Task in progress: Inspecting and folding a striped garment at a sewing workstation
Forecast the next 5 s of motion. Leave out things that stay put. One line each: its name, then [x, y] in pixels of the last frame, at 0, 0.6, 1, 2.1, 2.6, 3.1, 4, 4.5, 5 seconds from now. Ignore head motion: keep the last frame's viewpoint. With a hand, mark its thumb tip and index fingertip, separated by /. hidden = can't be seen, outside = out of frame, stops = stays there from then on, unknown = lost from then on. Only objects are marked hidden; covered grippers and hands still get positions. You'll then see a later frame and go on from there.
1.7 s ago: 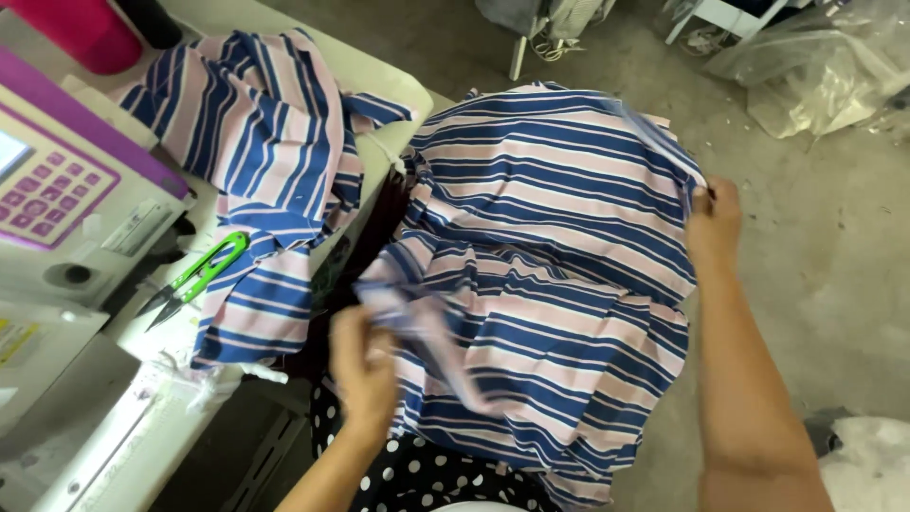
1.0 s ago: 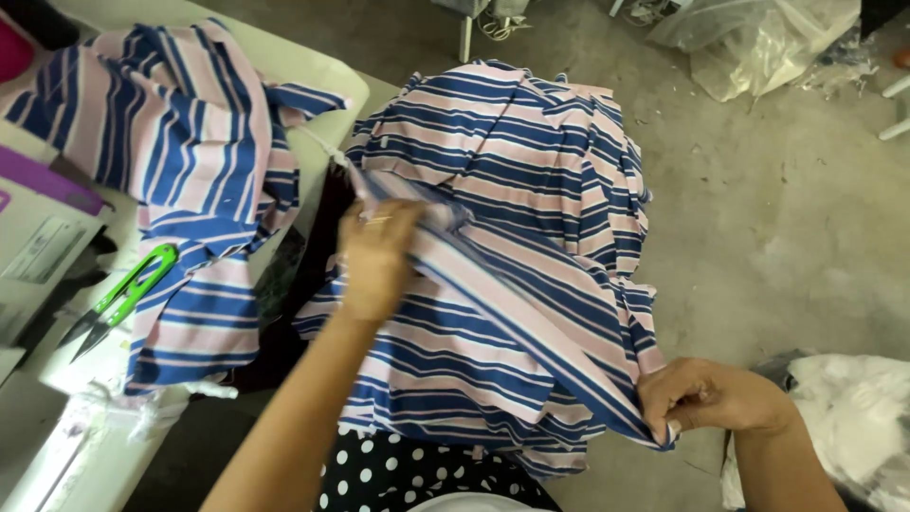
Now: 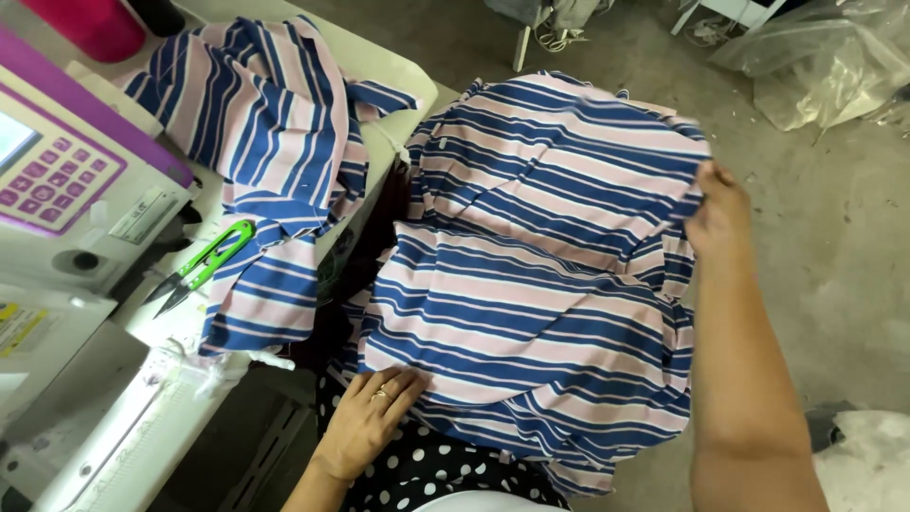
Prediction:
pink and blue striped garment: [562, 171] [560, 182] [582, 195] [588, 189] [586, 187] [587, 184] [560, 200] [529, 304] [544, 320]
left hand: [398, 402]/[428, 375] [390, 398]/[425, 378] [445, 395]/[433, 381] [453, 139]/[456, 143] [451, 135]/[462, 145] [456, 140]/[468, 136] [487, 229]/[477, 208] [473, 345]/[496, 324] [430, 353]/[421, 348]
right hand: [692, 169]/[700, 170] [730, 191]/[762, 164] [460, 200]/[450, 166] [467, 203]/[463, 172] [483, 195]/[493, 173] [484, 192]/[492, 173] [555, 145]/[558, 145] [497, 410]/[508, 360] [688, 333]/[685, 304]

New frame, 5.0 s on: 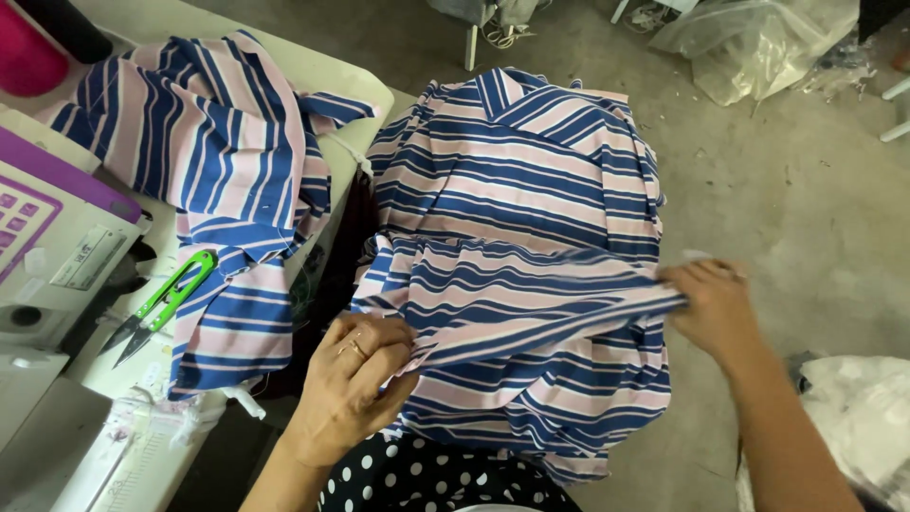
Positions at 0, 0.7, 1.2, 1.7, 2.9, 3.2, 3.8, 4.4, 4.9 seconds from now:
pink and blue striped garment: [526, 313] [504, 327] [512, 320] hidden hidden hidden hidden hidden hidden
pink and blue striped garment: [519, 171] [509, 168] [520, 155] [528, 290] [505, 344] [491, 342] [497, 332] [490, 319] [492, 318]
left hand: [418, 360]/[408, 357] [361, 381]/[382, 368] [397, 359]/[389, 349] [487, 313]/[510, 309] [370, 411]/[379, 390] [347, 376]/[351, 362] [320, 316]/[303, 311] [295, 333]/[283, 322] [300, 335]/[288, 324]
right hand: [664, 308]/[658, 281] [534, 133]/[519, 117] [568, 115]/[565, 102] [583, 375]/[562, 336] [640, 433]/[622, 426] [629, 424]/[596, 412] [644, 469]/[615, 445] [592, 456]/[568, 418] [594, 455]/[571, 421]

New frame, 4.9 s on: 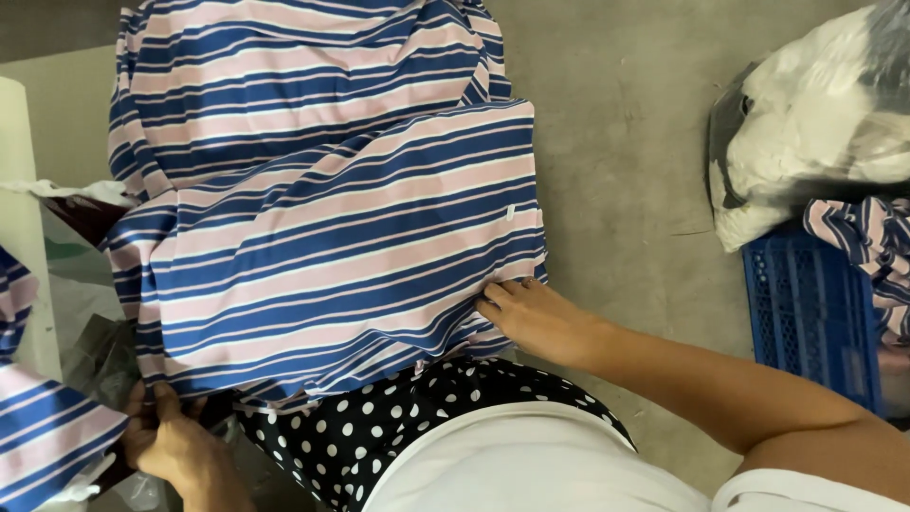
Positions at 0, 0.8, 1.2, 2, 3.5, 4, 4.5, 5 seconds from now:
pink and blue striped garment: [341, 256] [325, 267] [314, 274] [318, 283] [317, 272] [310, 274] [129, 318] [129, 318]
pink and blue striped garment: [306, 78] [306, 78] [306, 78] [306, 78] [306, 78] [286, 65] [279, 59] [279, 114]
left hand: [163, 384]/[143, 383] [159, 386]/[144, 384] [163, 398]/[140, 396] [211, 396]/[223, 392] [224, 387]/[232, 391] [230, 388]/[236, 395] [180, 421]/[117, 432] [270, 341]/[262, 320]
right hand: [512, 322]/[475, 305] [505, 225]/[500, 203] [501, 221]/[498, 207] [498, 217]/[503, 211] [500, 215]/[505, 209] outside outside [354, 148]/[336, 127]

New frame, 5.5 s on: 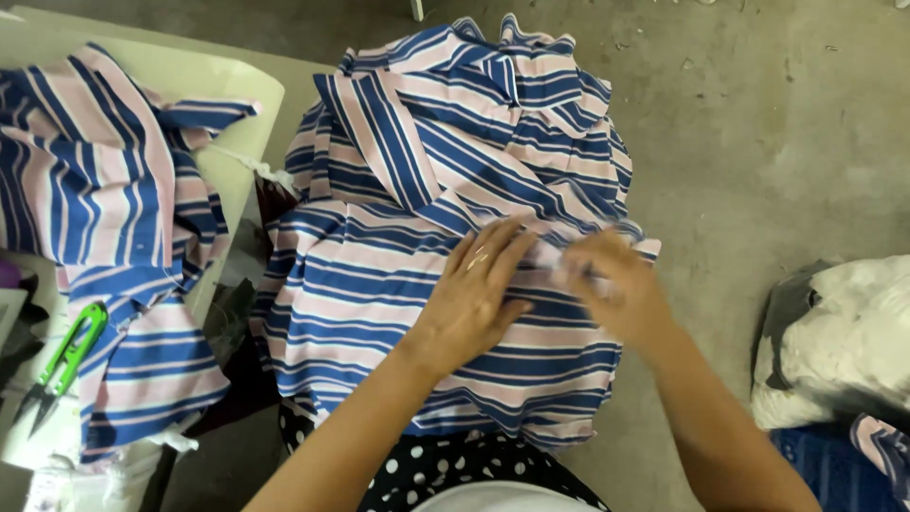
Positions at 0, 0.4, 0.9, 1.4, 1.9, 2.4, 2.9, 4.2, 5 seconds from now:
pink and blue striped garment: [476, 178] [496, 239] [498, 243] [490, 229] [486, 236] [352, 124] stops
pink and blue striped garment: [547, 107] [547, 107] [547, 107] [546, 113] [520, 137] [499, 231] [490, 242] stops
left hand: [522, 304]/[535, 239] [506, 359]/[518, 346] [520, 349]/[526, 339] [510, 319]/[517, 307] [499, 317]/[514, 296] [483, 347]/[511, 332] [488, 349]/[522, 329] [479, 349]/[516, 329] [483, 349]/[510, 328]
right hand: [558, 282]/[556, 272] [541, 382]/[533, 366] [531, 366]/[535, 338] [591, 158]/[591, 137] [591, 196]/[578, 204] [513, 417]/[504, 400] [594, 308]/[586, 293] [555, 300]/[565, 295] [571, 303]/[568, 294]

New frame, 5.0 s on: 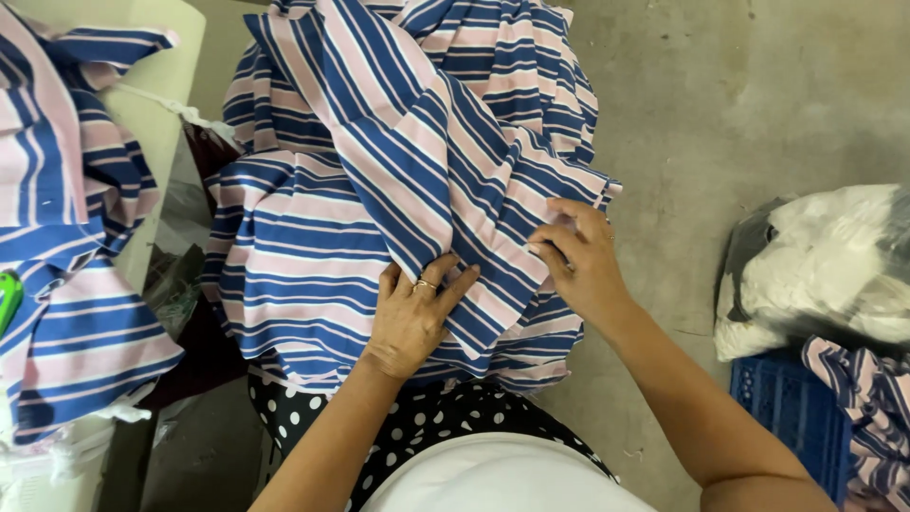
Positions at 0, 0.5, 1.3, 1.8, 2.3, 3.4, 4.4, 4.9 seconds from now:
pink and blue striped garment: [441, 171] [447, 176] [445, 179] [434, 178] [419, 157] [409, 162] [417, 162] [416, 151]
small white sticker: [535, 249] hidden hidden hidden hidden [2, 475] outside outside
left hand: [451, 297]/[476, 274] [451, 296]/[477, 271] [450, 295]/[477, 271] [447, 309]/[471, 274] [457, 311]/[464, 265] [428, 259]/[437, 250] [477, 261]/[486, 235] [485, 239]/[480, 229]
right hand: [537, 243]/[532, 235] [556, 297]/[556, 287] [569, 270]/[571, 258] [576, 295]/[553, 273] [228, 397]/[219, 388] outside [539, 249]/[504, 226] [539, 215]/[518, 215]

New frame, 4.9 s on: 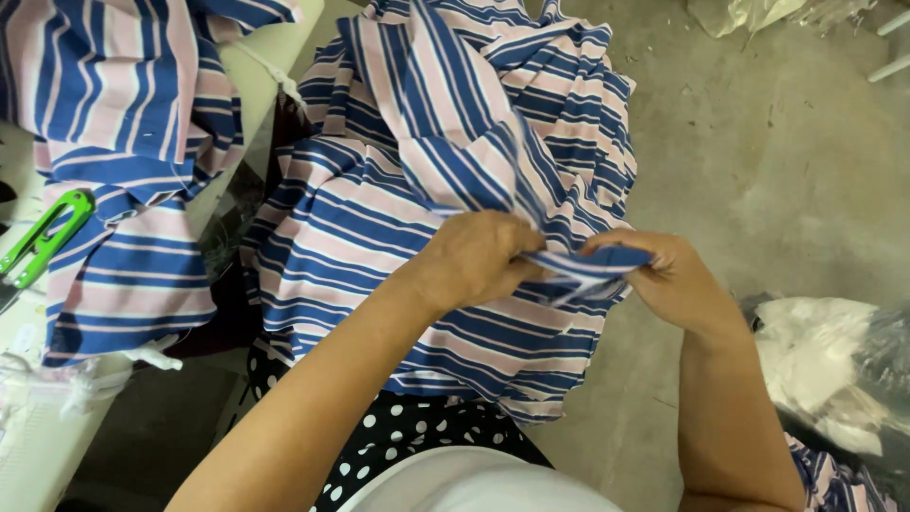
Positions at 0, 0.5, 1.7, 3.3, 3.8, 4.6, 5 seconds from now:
pink and blue striped garment: [370, 64] [370, 64] [436, 136] hidden hidden hidden hidden
pink and blue striped garment: [498, 171] [503, 183] [555, 113] [580, 93] [495, 189] [473, 160] [474, 158]
left hand: [542, 267]/[538, 257] [529, 261]/[534, 255] [606, 218]/[595, 203] outside [520, 158]/[478, 90] [411, 209]/[420, 197] [407, 215]/[406, 168]
right hand: [602, 257]/[581, 252] [606, 276]/[586, 275] [612, 235]/[644, 187] [787, 150]/[795, 131] [453, 144]/[454, 133] [438, 157]/[437, 160] [438, 158]/[438, 162]

